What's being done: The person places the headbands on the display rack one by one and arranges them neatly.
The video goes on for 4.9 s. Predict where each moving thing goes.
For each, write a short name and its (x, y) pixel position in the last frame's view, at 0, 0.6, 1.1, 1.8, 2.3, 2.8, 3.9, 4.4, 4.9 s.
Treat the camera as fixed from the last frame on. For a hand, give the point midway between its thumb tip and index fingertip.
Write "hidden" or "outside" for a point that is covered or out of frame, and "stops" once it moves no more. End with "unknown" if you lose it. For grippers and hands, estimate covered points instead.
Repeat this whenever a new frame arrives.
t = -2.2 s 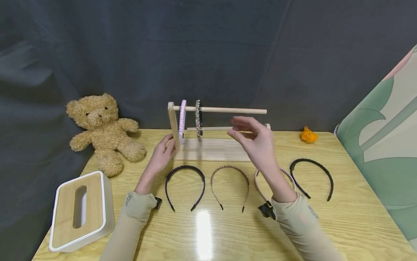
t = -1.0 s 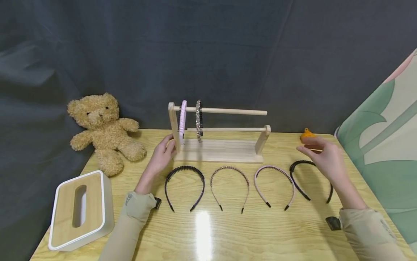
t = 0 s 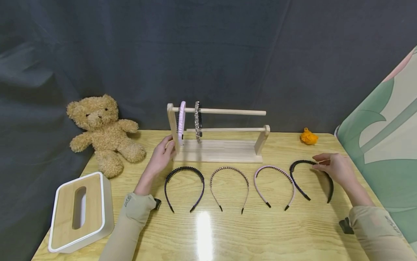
navy blue toothed headband: (307, 162) (307, 162) (307, 162) (310, 159) (311, 155) (312, 146) (307, 133) (308, 130) (309, 125)
right hand: (318, 163) (320, 165) (321, 165) (326, 164) (330, 161) (328, 152) (322, 145) stops

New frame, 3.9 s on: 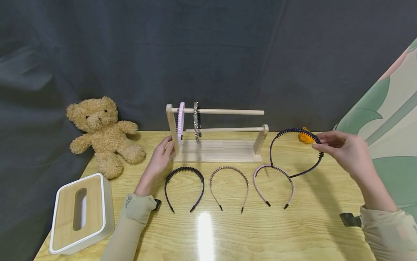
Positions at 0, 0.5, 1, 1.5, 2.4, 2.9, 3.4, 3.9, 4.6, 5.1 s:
navy blue toothed headband: (305, 132) (306, 129) (307, 124) (307, 121) (306, 115) (306, 111) (305, 109) (300, 106) (291, 101) (283, 98)
right hand: (321, 143) (319, 143) (319, 141) (316, 139) (315, 134) (314, 130) (311, 128) (308, 125) (299, 119) (291, 116)

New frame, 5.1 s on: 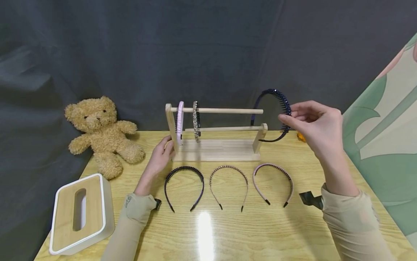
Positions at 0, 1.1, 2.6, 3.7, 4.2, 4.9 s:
navy blue toothed headband: (282, 97) (267, 96) (243, 97) (226, 102) (218, 106) (217, 106)
right hand: (290, 115) (275, 113) (248, 114) (231, 117) (223, 120) (222, 120)

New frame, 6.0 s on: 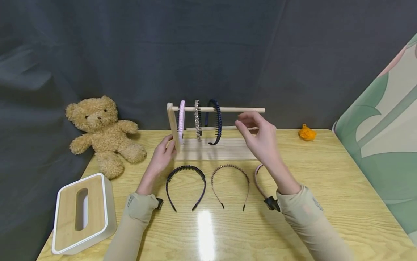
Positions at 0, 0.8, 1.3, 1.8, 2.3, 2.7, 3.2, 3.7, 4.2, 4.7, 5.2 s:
pink toothed headband: (260, 166) (260, 166) (260, 166) (260, 166) (260, 166) (274, 162) (275, 163) (275, 162) (277, 158) (280, 151) (283, 148)
right hand: (242, 120) (267, 147) (280, 160) (287, 165) (288, 168) (288, 169) (289, 170) (289, 169) (291, 166) (296, 160) (298, 157)

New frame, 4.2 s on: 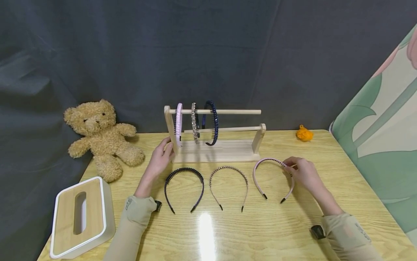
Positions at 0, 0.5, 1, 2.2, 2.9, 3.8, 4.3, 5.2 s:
pink toothed headband: (271, 159) (274, 152) (276, 148) (280, 139) (286, 137) (291, 131) (293, 127) (295, 116)
right hand: (289, 166) (293, 161) (295, 157) (297, 151) (298, 152) (301, 150) (304, 147) (303, 137)

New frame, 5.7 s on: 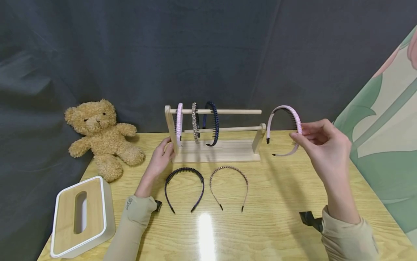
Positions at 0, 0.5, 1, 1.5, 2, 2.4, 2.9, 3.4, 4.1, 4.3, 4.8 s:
pink toothed headband: (293, 110) (288, 105) (280, 101) (272, 98) (263, 96) (253, 98) (244, 97) (237, 99) (230, 105) stops
right hand: (301, 132) (295, 126) (287, 121) (278, 118) (270, 116) (260, 117) (250, 116) (242, 117) (235, 122) stops

